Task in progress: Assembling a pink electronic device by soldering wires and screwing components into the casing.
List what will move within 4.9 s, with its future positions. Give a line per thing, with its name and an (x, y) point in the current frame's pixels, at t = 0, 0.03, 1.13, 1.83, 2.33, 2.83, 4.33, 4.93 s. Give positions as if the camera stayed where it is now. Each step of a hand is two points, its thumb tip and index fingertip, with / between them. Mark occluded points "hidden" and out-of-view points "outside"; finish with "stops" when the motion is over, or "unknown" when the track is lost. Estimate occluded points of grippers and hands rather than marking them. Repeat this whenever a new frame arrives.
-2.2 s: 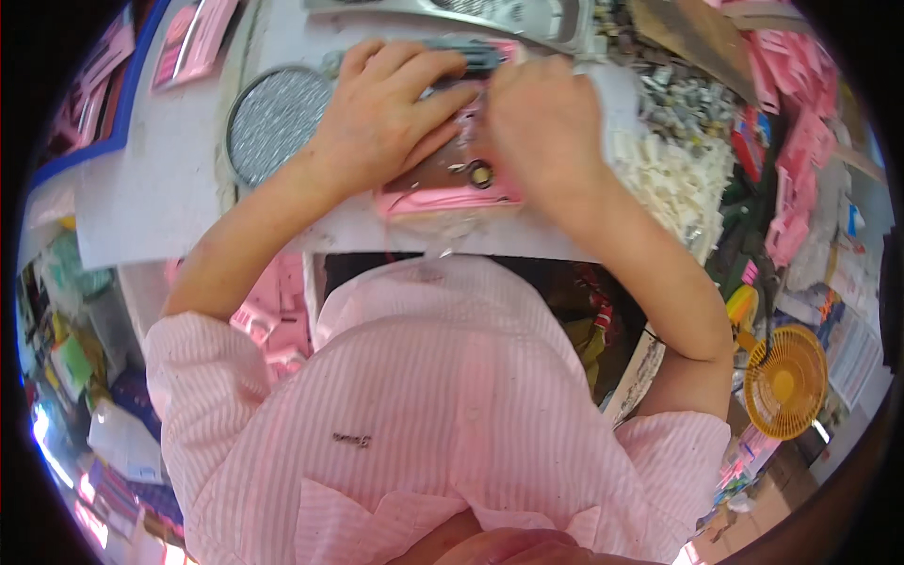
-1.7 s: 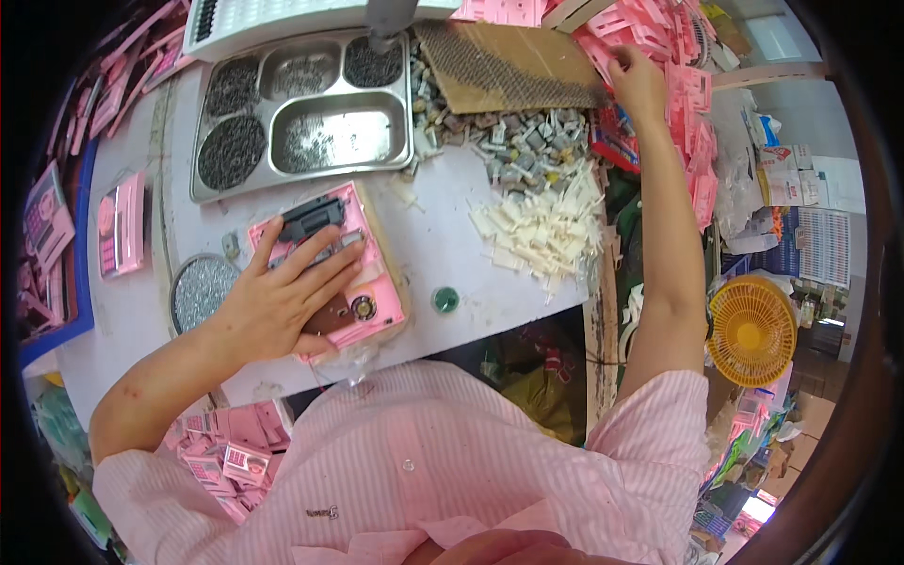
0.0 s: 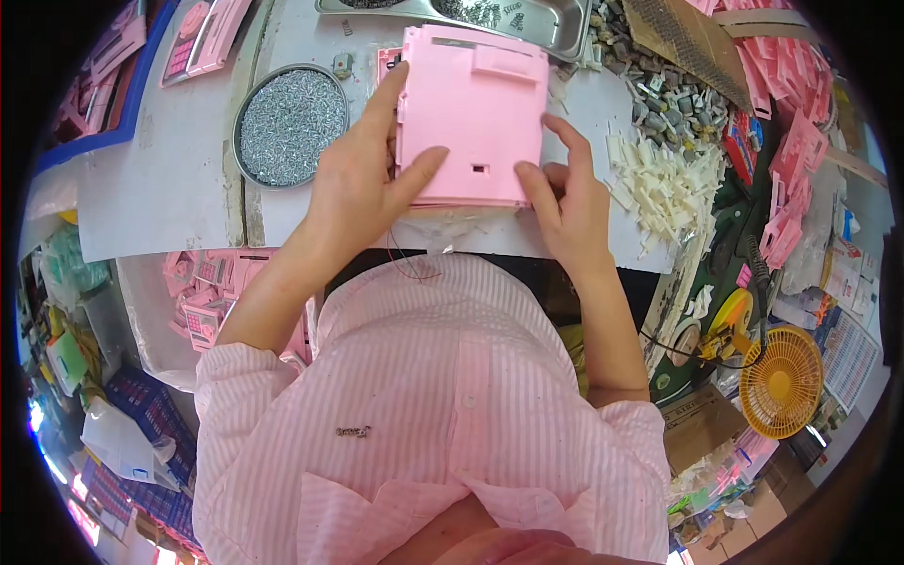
pink plastic back cover: (470, 119) (466, 117) (445, 123) stops
gray electric screwdriver: hidden hidden outside (749, 204) (722, 215) (733, 231) (727, 236) (683, 96)
left hand: (436, 152)/(399, 66) (432, 150)/(395, 68) (303, 108)/(290, 114) (450, 203)/(444, 193) (465, 218)/(449, 203) (466, 225)/(449, 207) (486, 180)/(485, 163) (298, 105)/(289, 109)

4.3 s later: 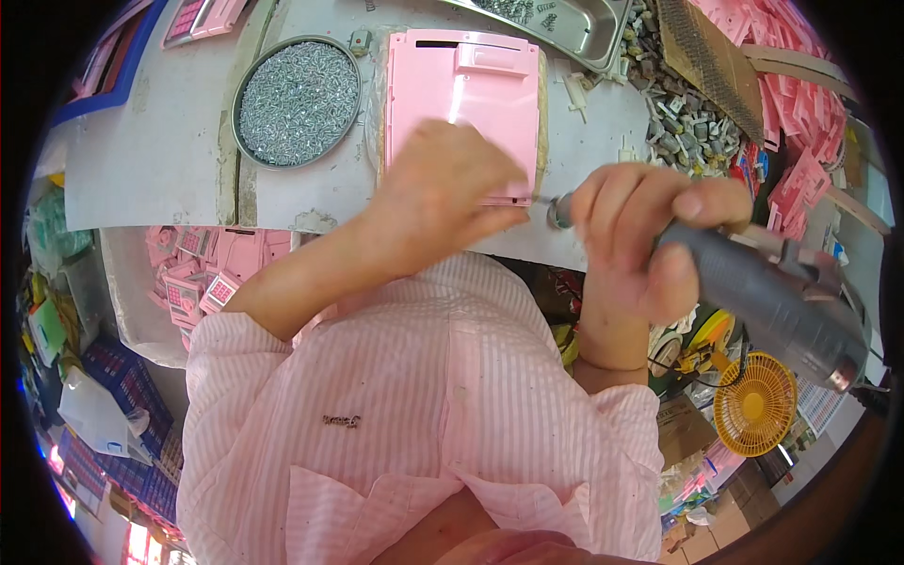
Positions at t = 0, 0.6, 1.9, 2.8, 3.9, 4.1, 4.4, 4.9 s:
gray electric screwdriver: (734, 280) (707, 120) (706, 24) outside outside outside outside outside
left hand: (500, 183)/(502, 166) (306, 79)/(296, 81) (302, 91)/(289, 92) (368, 155)/(349, 140) (341, 141)/(317, 146) (351, 151)/(329, 146) (372, 105)/(363, 92) (399, 121)/(385, 101)
right hand: (675, 260)/(697, 192) (608, 89)/(621, 58) outside (409, 46)/outside outside outside outside outside

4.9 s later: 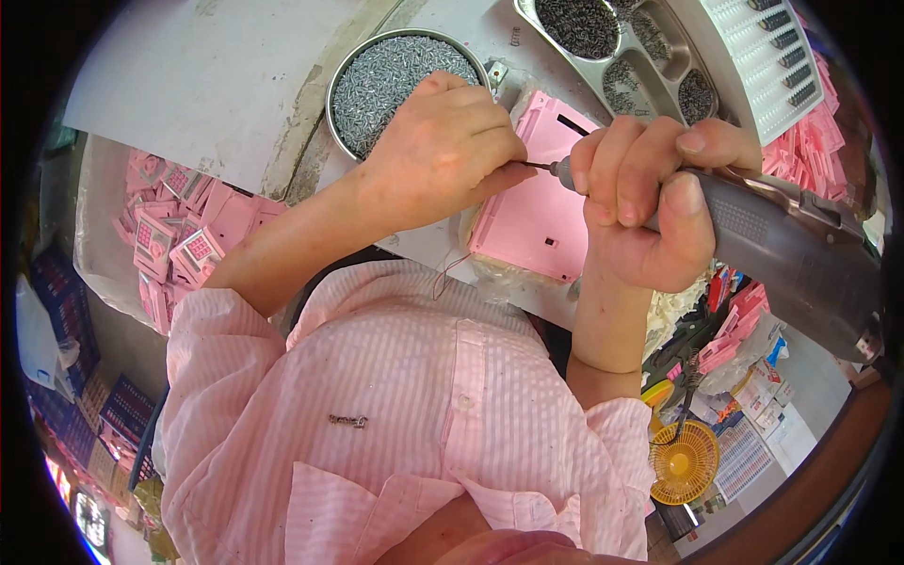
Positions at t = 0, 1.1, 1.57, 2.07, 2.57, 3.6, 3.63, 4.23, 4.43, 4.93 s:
pink device casing with electronics: hidden hidden hidden (542, 194) (193, 303) hidden hidden hidden hidden hidden
pink plastic back cover: (541, 195) (541, 195) (541, 195) (557, 184) (187, 295) hidden hidden hidden hidden hidden
gray electric screwdriver: (749, 233) (746, 314) (716, 351) (634, 348) (787, 384) hidden hidden (779, 291) stops
pink device casing with electronics: hidden hidden hidden hidden hidden (550, 219) (554, 217) (556, 189) stops
left hand: (506, 174)/(513, 157) (486, 194)/(506, 182) (470, 227)/(503, 209) (535, 147)/(576, 115) (237, 175)/(238, 106) (547, 119)/(547, 100) (542, 130)/(542, 101) (496, 253)/(501, 236) (508, 267)/(532, 246) (491, 258)/(497, 251)
right hand: (688, 189)/(693, 125) (724, 307)/(737, 228) (647, 342)/(669, 273) (489, 293)/(525, 268) (773, 418)/(809, 356) (597, 232)/(607, 172) (590, 226)/(609, 176) (614, 188)/(631, 165) (599, 269)/(604, 251) (515, 290)/(536, 257)

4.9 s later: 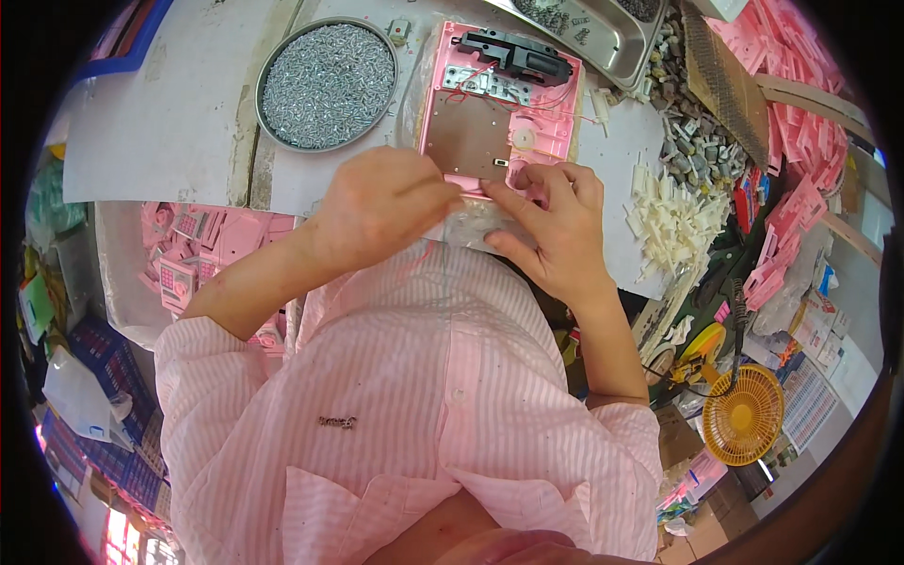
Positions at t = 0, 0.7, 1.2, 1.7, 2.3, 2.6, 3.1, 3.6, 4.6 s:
left hand: (447, 206)/(448, 195) (427, 202)/(429, 180) (433, 208)/(431, 190) (423, 205)/(425, 186) (420, 200)/(425, 183) (419, 201)/(424, 183) (419, 199)/(426, 182) (410, 205)/(424, 184) (536, 190)/(551, 193)
right hand: (490, 237)/(503, 196) (443, 199)/(449, 181) unknown

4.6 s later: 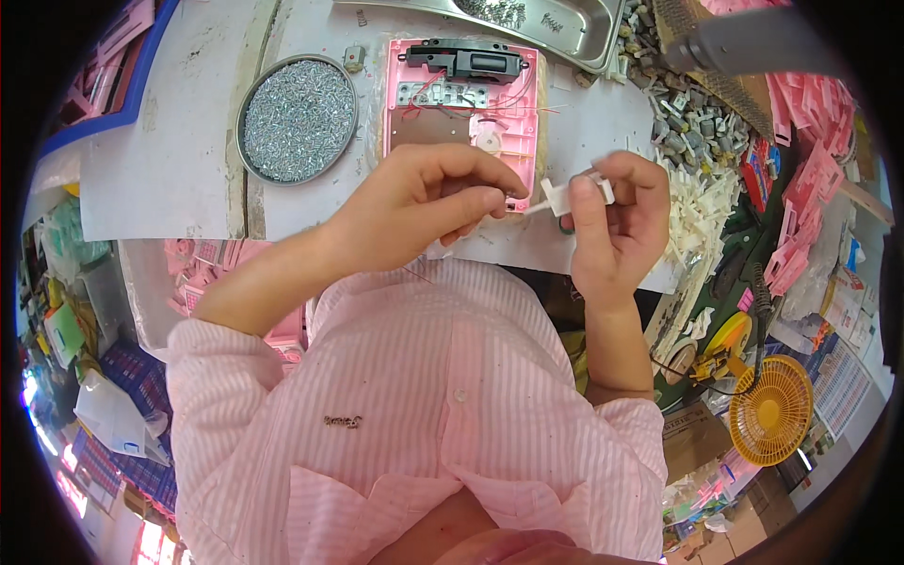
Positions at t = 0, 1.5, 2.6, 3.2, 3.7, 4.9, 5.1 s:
white plastic latch: (568, 196) (527, 147) (510, 142) (500, 143) hidden hidden hidden
small silver motor: hidden hidden hidden hidden (625, 221) (585, 221) (576, 217)
left hand: (496, 195)/(517, 196) (460, 208)/(478, 164) (466, 215)/(492, 136) (457, 205)/(487, 145) (625, 230)/(624, 212) (675, 137)/(676, 125) (527, 184)/(543, 169)
right hand: (577, 181)/(594, 164) (545, 164)/(544, 134) (527, 159)/(518, 135) (667, 105)/(687, 112) (625, 244)/(644, 225) (590, 240)/(591, 203) (580, 233)/(578, 196)

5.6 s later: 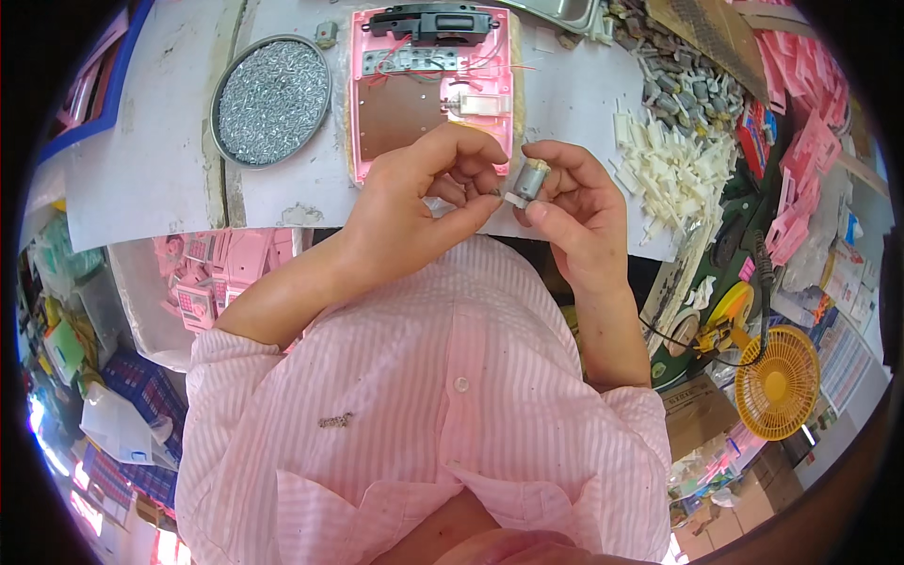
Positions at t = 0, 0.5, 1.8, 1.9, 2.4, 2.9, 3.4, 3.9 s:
small silver motor: (530, 179) (517, 191) (577, 178) (573, 182) (560, 176) (524, 151) (520, 132) (492, 69)
left hand: (486, 203)/(499, 155) (477, 206)/(486, 156) (478, 75)/(473, 62) (467, 78)/(465, 62) (483, 67)/(483, 53) (480, 159)/(478, 138) (454, 141)/(454, 128) (405, 118)/(403, 102)
right hand: (524, 206)/(526, 146) (503, 208)/(524, 167) (567, 180)/(587, 171) (562, 181)/(585, 176) (550, 177)/(569, 173) (515, 160)/(534, 145) (520, 140)/(536, 116) (493, 83)/(503, 56)

